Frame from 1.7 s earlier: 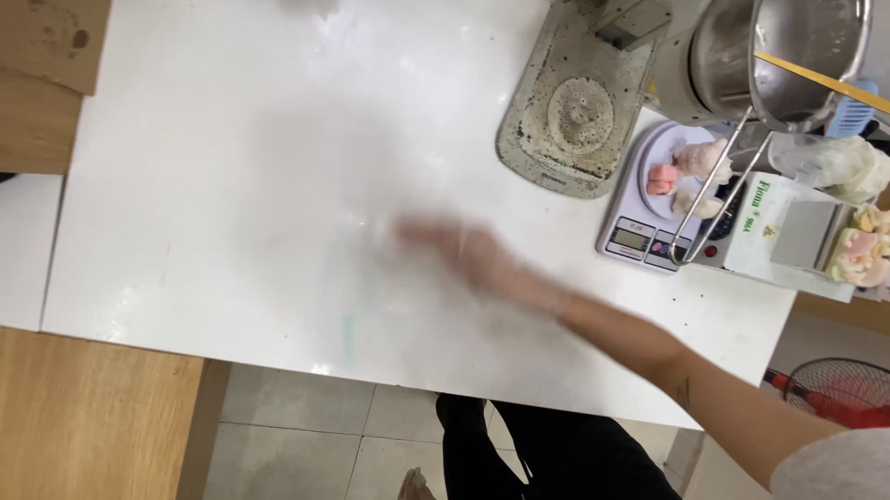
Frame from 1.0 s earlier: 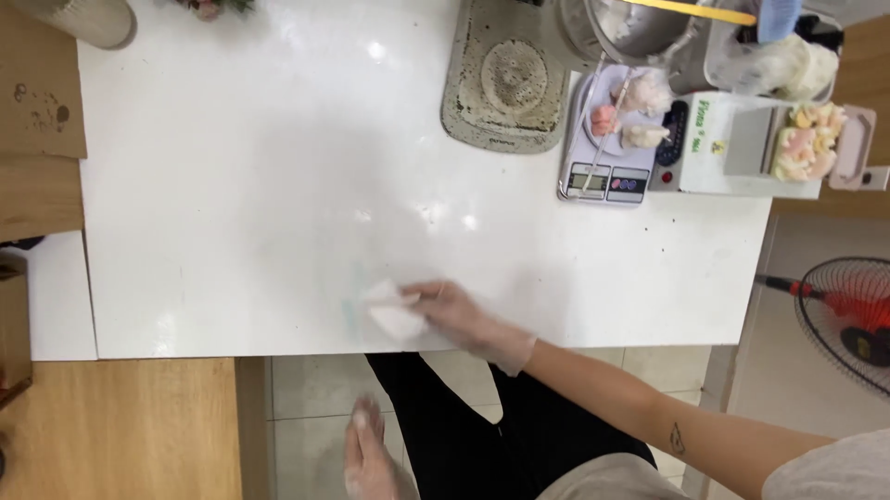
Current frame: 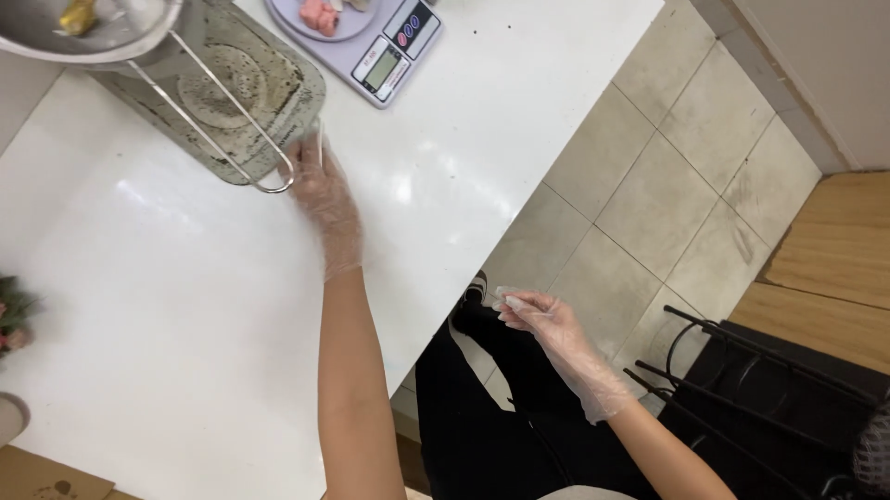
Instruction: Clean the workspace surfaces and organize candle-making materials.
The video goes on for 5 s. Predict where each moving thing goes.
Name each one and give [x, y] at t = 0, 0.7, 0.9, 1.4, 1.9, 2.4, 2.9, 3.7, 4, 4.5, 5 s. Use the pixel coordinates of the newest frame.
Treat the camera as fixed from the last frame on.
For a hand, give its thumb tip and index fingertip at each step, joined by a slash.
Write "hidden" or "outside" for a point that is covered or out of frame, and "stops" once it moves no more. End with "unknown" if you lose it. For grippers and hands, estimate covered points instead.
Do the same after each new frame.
white folded tissue: [314, 139] [344, 85] [502, 119] [434, 234] [425, 180] [502, 159] [549, 58] [623, 135] [515, 147] outside [460, 55]
left hand: [337, 150]/[324, 132] [352, 102]/[337, 76] [506, 130]/[496, 125] [439, 236]/[425, 234] [435, 185]/[424, 184] [514, 170]/[506, 150] [555, 86]/[551, 69] [626, 150]/[622, 144] [523, 169]/[517, 145] [594, 18]/outside [461, 47]/[454, 54]
right hand: [515, 303]/[503, 298] [615, 284]/[599, 284] [612, 282]/[595, 280] [619, 270]/[600, 269] [632, 257]/[611, 256] [651, 229]/[632, 228] [671, 216]/[654, 215] [676, 209]/[657, 209] [711, 198]/[694, 200] [755, 187]/[736, 192] [792, 173]/[773, 182]

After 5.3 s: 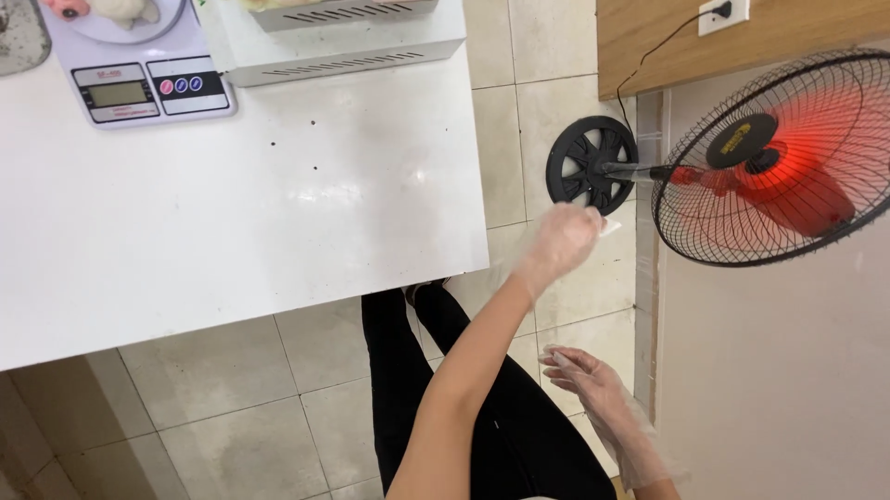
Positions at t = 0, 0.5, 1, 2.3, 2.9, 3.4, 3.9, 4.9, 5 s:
white folded tissue: [606, 228] [271, 237] [310, 150] [288, 403] [344, 464] [394, 404] [494, 252] [431, 253] [429, 253]
clear plastic bag of used tissues: hidden hidden hidden hidden [332, 286] [332, 286] [332, 286] [415, 318] [403, 314]
left hand: [593, 223]/[590, 226] [291, 245]/[274, 235] [321, 159]/[321, 155] [279, 396]/[290, 376] [329, 460]/[336, 450] [375, 423]/[364, 409] [456, 326]/[452, 320] [421, 259]/[421, 259] [412, 256]/[415, 256]
right hand: [563, 357]/[548, 352] [567, 328]/[556, 325] [606, 325]/[589, 320] [303, 443]/[302, 397] [352, 445]/[339, 456] [408, 400]/[406, 394] [495, 251]/[499, 245] [438, 252]/[433, 246] [437, 252]/[435, 247]

